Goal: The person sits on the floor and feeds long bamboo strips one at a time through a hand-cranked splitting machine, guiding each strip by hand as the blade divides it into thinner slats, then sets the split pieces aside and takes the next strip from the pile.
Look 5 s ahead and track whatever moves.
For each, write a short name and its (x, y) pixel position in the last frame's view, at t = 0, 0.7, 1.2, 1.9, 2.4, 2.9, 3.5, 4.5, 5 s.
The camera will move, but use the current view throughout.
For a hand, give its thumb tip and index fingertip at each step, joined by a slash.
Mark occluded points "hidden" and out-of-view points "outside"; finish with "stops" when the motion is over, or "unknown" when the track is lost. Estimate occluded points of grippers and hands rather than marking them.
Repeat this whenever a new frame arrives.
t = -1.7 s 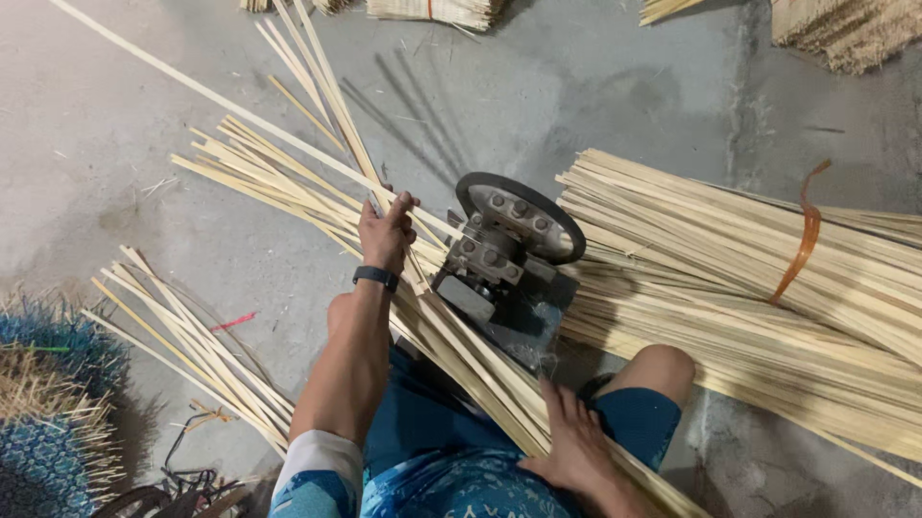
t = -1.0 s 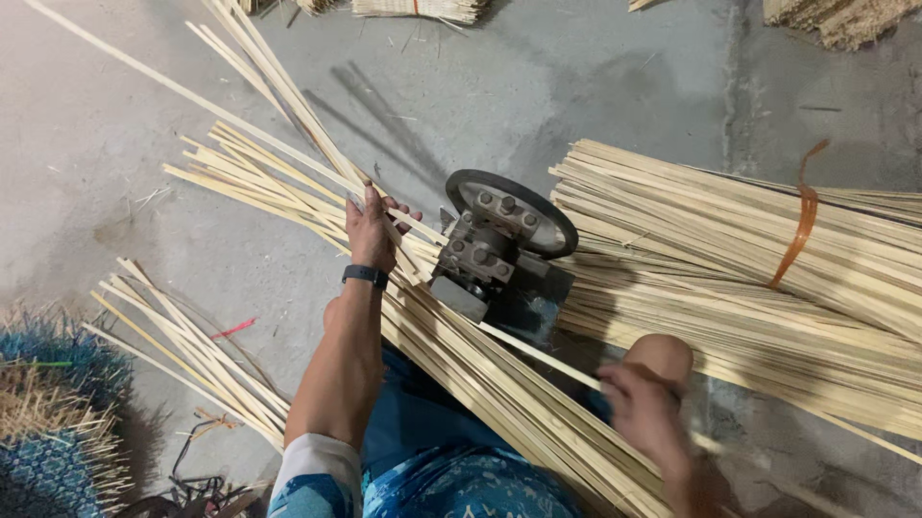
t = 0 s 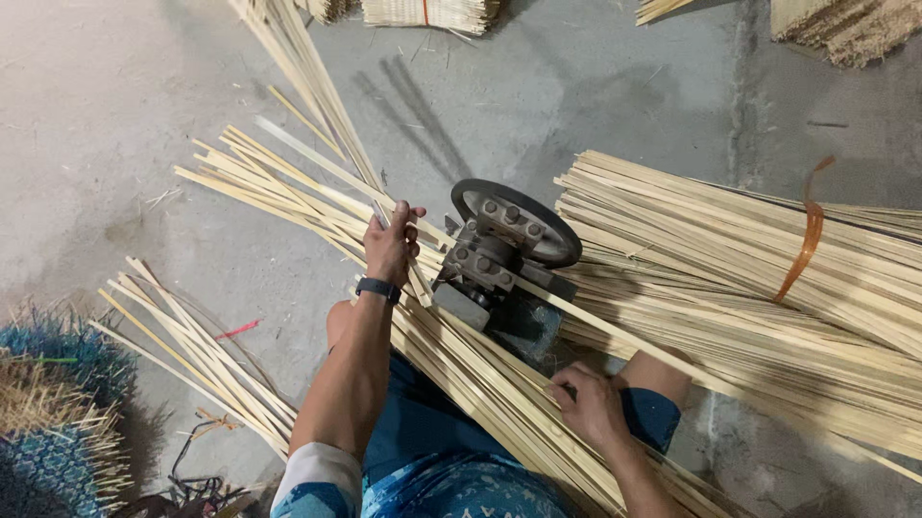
bunch of split bamboo slats: (340, 137) (329, 134) (316, 145) (343, 129) (309, 135) (331, 140) (344, 140) (343, 130) (309, 145)
long bamboo strip: (504, 275) (231, 129) hidden hidden hidden hidden hidden hidden hidden
long bamboo strip: hidden (737, 411) (653, 353) (332, 161) (241, 144) hidden hidden hidden hidden
long bamboo strip: hidden hidden hidden (650, 421) (711, 400) (683, 383) (665, 362) (234, 120) hidden
long bamboo strip: hidden hidden hidden hidden hidden hidden hidden (719, 413) (663, 372)
left hand: (403, 201)/(401, 210) (381, 189)/(383, 202) (370, 194)/(373, 205) (402, 197)/(401, 202) (369, 188)/(370, 195) (395, 199)/(387, 202) (407, 207)/(398, 206) (397, 194)/(395, 200) (368, 193)/(369, 203)
right hand: (549, 387)/(553, 384) (714, 414)/(723, 402) (640, 369)/(653, 341) (608, 405)/(605, 401) (724, 401)/(736, 417) (655, 370)/(666, 358) (646, 363)/(657, 354) (720, 416)/(714, 408) (614, 366)/(620, 343)

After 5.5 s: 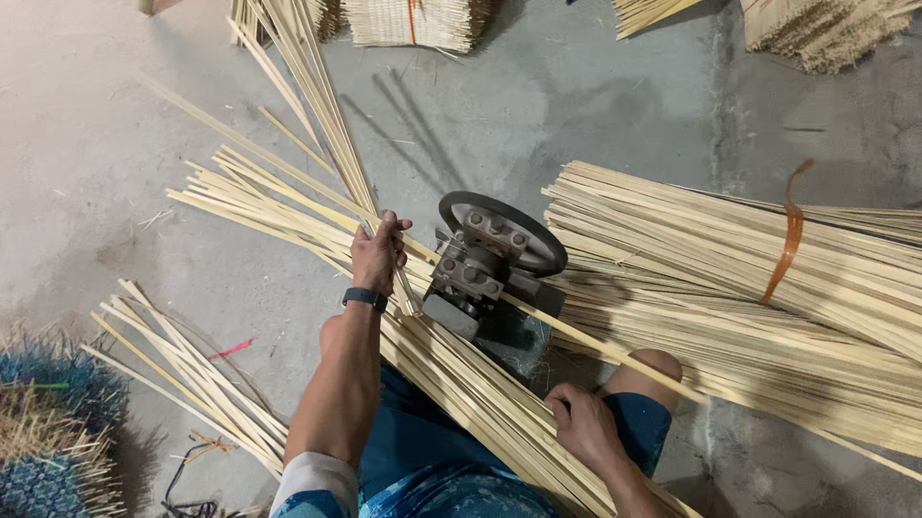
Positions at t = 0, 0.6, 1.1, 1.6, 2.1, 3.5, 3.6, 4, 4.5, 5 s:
bunch of split bamboo slats: (339, 151) (313, 143) (312, 167) (337, 150) (334, 146) (340, 154) (335, 156) (247, 192) (164, 391) (205, 378)
long bamboo strip: (425, 253) (196, 148) hidden hidden hidden hidden hidden hidden hidden hidden
long bamboo strip: hidden (673, 419) (665, 382) (453, 260) (224, 133) hidden hidden hidden hidden hidden
long bamboo strip: hidden hidden hidden hidden (701, 427) (214, 130) (206, 139) hidden hidden hidden
left hand: (390, 213)/(390, 218) (363, 206)/(365, 213) (360, 208)/(362, 220) (396, 216)/(389, 219) (391, 212)/(385, 213) (399, 214)/(387, 209) (395, 213)/(383, 209) (314, 233)/(317, 242) (249, 386)/(256, 401) (300, 281)/(266, 278)
right hand: (551, 403)/(552, 403) (669, 428)/(664, 418) (657, 390)/(651, 378) (549, 404)/(550, 399) (700, 427)/(714, 425) (555, 412)/(558, 405) (554, 411)/(555, 406) (568, 406)/(568, 396) (570, 384)/(571, 371) (626, 397)/(625, 389)

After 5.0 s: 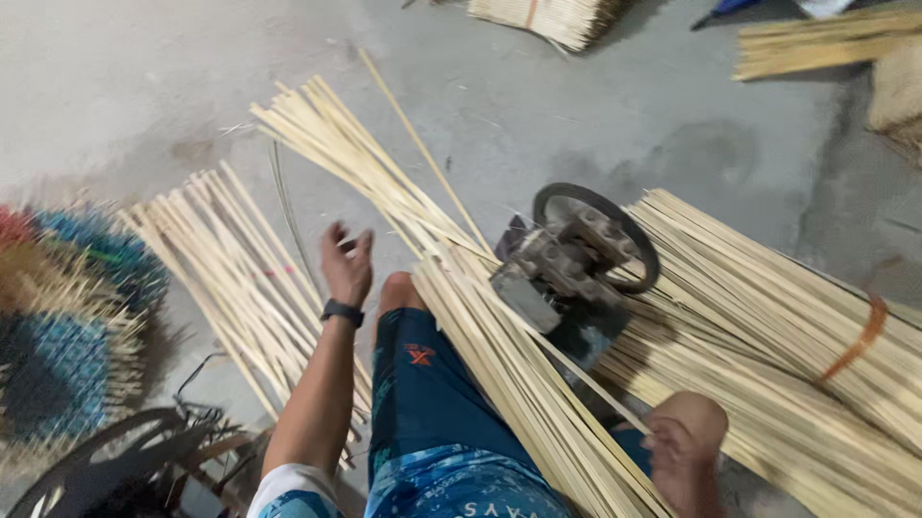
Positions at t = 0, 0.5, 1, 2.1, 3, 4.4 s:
long bamboo strip: (634, 420) (709, 441) (552, 290) (435, 134) hidden hidden
long bamboo strip: hidden hidden hidden (699, 431) (378, 83) hidden
long bamboo strip: hidden hidden hidden hidden (731, 483) (370, 79)
left hand: (372, 227)/(339, 214) (490, 203)/(492, 200) (483, 196)/(488, 197) (459, 183)/(457, 195) (469, 178)/(479, 178) (474, 177)/(475, 190)
right hand: (650, 436)/(649, 428) (720, 446)/(724, 459) (549, 395)/(551, 385) (668, 415)/(671, 401) (691, 462)/(692, 455) (641, 448)/(641, 451)

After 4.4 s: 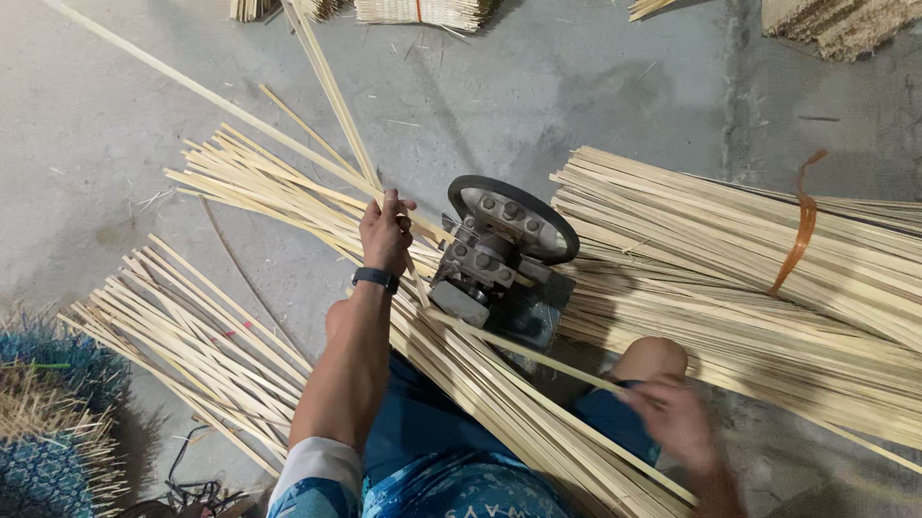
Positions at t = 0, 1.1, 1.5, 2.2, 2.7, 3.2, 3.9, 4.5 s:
bunch of split bamboo slats: (353, 141) (361, 146) (361, 140) (342, 162) (363, 139) (331, 137) (337, 149) (360, 143)
long bamboo strip: (641, 399) (479, 256) (301, 146) hidden hidden hidden hidden hidden
long bamboo strip: hidden hidden (637, 408) (651, 359) (428, 227) (212, 124) hidden hidden
long bamboo strip: hidden hidden hidden hidden (600, 389) (730, 405) (652, 361) (397, 203)
left hand: (390, 188)/(396, 200) (392, 197)/(406, 200) (396, 194)/(408, 195) (379, 192)/(389, 210) (405, 194)/(409, 200) (377, 185)/(383, 196) (396, 201)/(392, 200) (407, 197)/(409, 197)
right hand: (624, 401)/(626, 403) (528, 387)/(531, 385) (587, 393)/(587, 383) (598, 365)/(608, 342) (583, 388)/(579, 386) (711, 392)/(718, 406) (611, 355)/(614, 342) (539, 393)/(538, 390)

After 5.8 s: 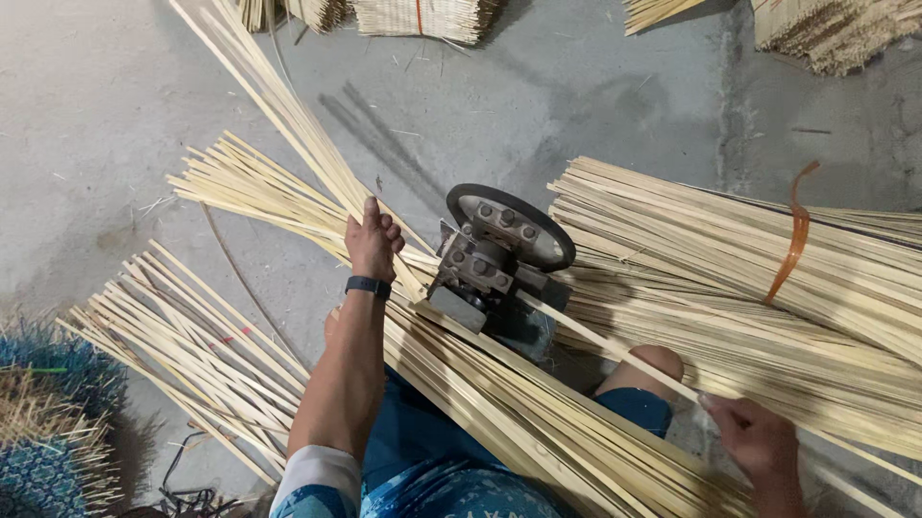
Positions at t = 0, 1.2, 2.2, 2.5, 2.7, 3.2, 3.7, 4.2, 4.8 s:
bunch of split bamboo slats: (317, 147) (352, 149) (320, 146) (342, 145) (334, 140) (304, 153) (331, 150) (333, 147) (309, 159)
long bamboo strip: (699, 399) (231, 125) hidden hidden hidden hidden hidden hidden hidden
long bamboo strip: hidden (638, 415) (499, 278) (355, 189) (239, 111) hidden hidden hidden hidden
long bamboo strip: hidden hidden (639, 481) (679, 419) (703, 394) (662, 371) (483, 269) (246, 122) hidden
long bamboo strip: hidden hidden hidden hidden hidden hidden hidden (717, 414) (613, 343)
left hand: (370, 195)/(371, 209) (398, 202)/(401, 211) (392, 208)/(392, 213) (398, 205)/(397, 208) (394, 204)/(392, 208) (363, 198)/(365, 206) (398, 207)/(390, 212) (394, 202)/(389, 204) (367, 198)/(367, 210)
right hand: (710, 404)/(712, 403) (613, 413)/(611, 403) (650, 474)/(623, 447) (676, 430)/(664, 409) (687, 383)/(683, 374) (638, 363)/(637, 351) (562, 397)/(565, 390) (718, 418)/(717, 407) (574, 380)/(575, 369)

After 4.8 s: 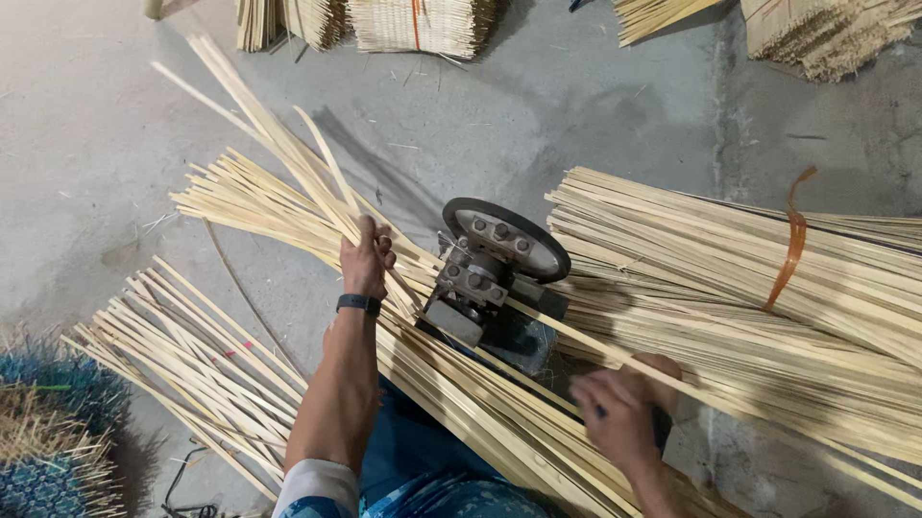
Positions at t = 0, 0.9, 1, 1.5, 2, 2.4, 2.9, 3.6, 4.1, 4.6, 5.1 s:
bunch of split bamboo slats: (308, 176) (309, 166) (300, 173) (300, 183) (323, 171) (268, 173) (281, 169) (267, 182) (167, 355) (199, 369) (199, 369)
long bamboo strip: (612, 353) (220, 161) (237, 170) hidden hidden hidden hidden hidden hidden hidden hidden
long bamboo strip: hidden (707, 407) (681, 394) (532, 312) (274, 151) hidden hidden hidden hidden hidden hidden
long bamboo strip: hidden hidden hidden hidden (702, 429) (653, 380) (445, 266) (196, 162) hidden hidden hidden
long bamboo strip: hidden hidden hidden hidden hidden hidden hidden hidden hidden (649, 398) (706, 407)
left hand: (366, 212)/(366, 224) (367, 209)/(369, 213) (351, 209)/(355, 217) (358, 211)/(364, 214) (377, 202)/(373, 207) (327, 201)/(327, 213) (372, 212)/(353, 211) (327, 207)/(321, 211) (248, 358)/(253, 370) (307, 274)/(274, 268) (386, 233)/(388, 228)
right hand: (574, 391)/(575, 380) (707, 415)/(713, 407) (674, 402)/(677, 395) (544, 410)/(545, 403) (694, 428)/(695, 422) (652, 381)/(653, 370) (548, 421)/(550, 411) (573, 419)/(573, 411) (582, 401)/(586, 391) (673, 410)/(675, 404) (710, 416)/(720, 402)

